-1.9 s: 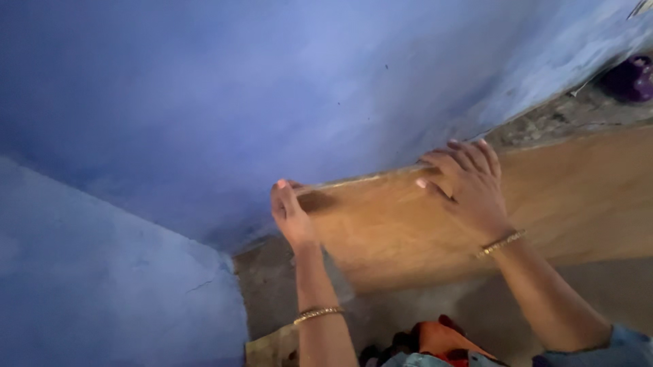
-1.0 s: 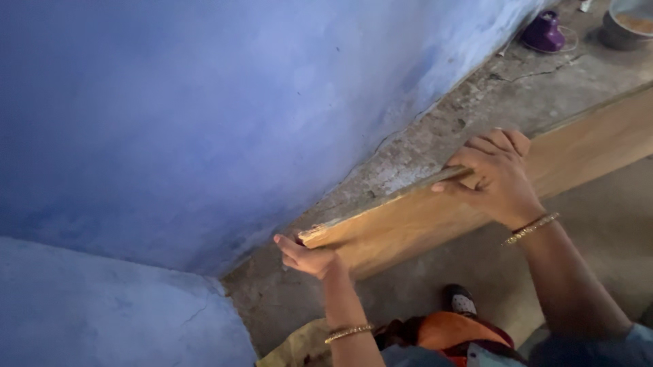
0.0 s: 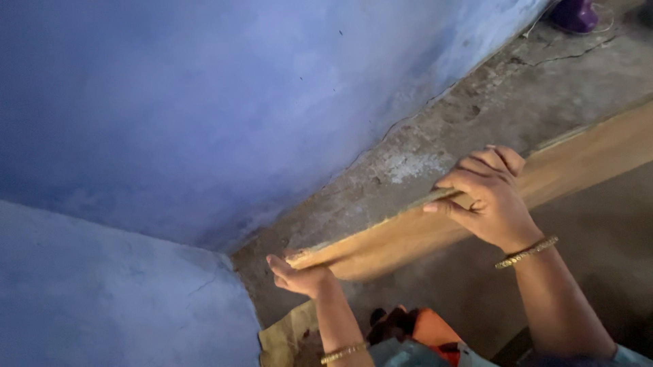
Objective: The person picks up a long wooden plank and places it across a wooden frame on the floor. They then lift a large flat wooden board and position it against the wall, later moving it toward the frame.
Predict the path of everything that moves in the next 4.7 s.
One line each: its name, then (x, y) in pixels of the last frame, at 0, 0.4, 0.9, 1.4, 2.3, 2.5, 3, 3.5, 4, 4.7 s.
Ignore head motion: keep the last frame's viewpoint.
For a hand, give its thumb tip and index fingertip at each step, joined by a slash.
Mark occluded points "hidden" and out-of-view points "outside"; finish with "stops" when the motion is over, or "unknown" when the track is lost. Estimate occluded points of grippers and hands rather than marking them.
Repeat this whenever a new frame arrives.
large brown plywood board: (561, 166) (563, 177) (569, 183) (567, 203) (581, 181) (586, 196) (639, 266) outside outside outside
left hand: (267, 261)/(294, 265) (272, 277)/(286, 279) (277, 278)/(294, 279) (262, 245)/(301, 254) (435, 243)/(443, 185) (480, 283)/(516, 206) outside/(617, 362) outside outside outside
right hand: (427, 210)/(441, 193) (434, 222)/(449, 203) (436, 224)/(453, 204) (431, 225)/(450, 207) (467, 203)/(465, 220) (477, 216)/(479, 220) (569, 308)/(565, 305) outside outside outside

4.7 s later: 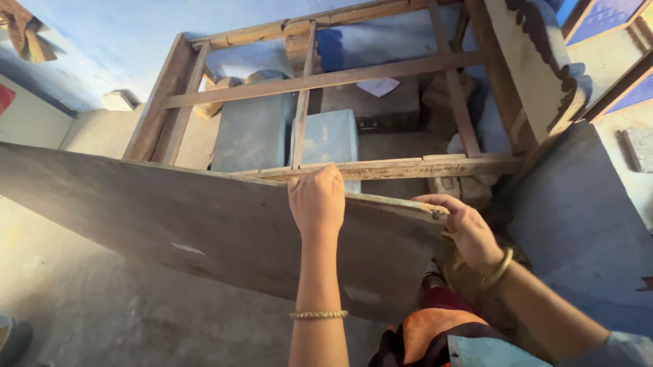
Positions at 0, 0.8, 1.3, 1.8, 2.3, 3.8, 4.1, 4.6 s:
large brown plywood board: (225, 222) (201, 223) (195, 213) (187, 208) (194, 196) (205, 147) (215, 142) (221, 136)
left hand: (332, 173)/(336, 184) (322, 157)/(335, 183) (299, 125)/(317, 151) (304, 110)/(318, 133) (315, 84)/(321, 106) (343, 60)/(329, 47) (345, 51)/(332, 35) (347, 37)/(334, 24)
right hand: (461, 207)/(418, 201) (428, 215)/(422, 216) (418, 174)/(415, 182) (413, 141)/(415, 153) (407, 116)/(405, 128) (386, 52)/(385, 66) (388, 36)/(387, 52) (388, 30)/(391, 46)

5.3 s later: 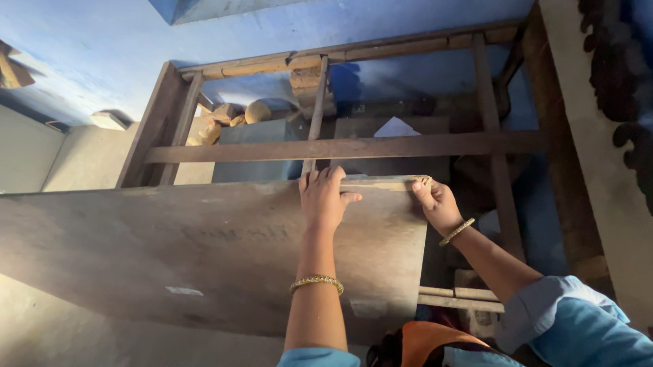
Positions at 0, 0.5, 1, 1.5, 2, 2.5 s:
large brown plywood board: (199, 255) (196, 251) (197, 251) (202, 251) (203, 271) (203, 271)
left hand: (360, 195)/(341, 180) (361, 195)/(339, 161) (348, 216)/(326, 176) (305, 253)/(277, 215) outside outside
right hand: (414, 183)/(412, 193) (421, 183)/(415, 191) (406, 196)/(416, 170) (404, 201)/(444, 170) (315, 337)/(341, 312) outside

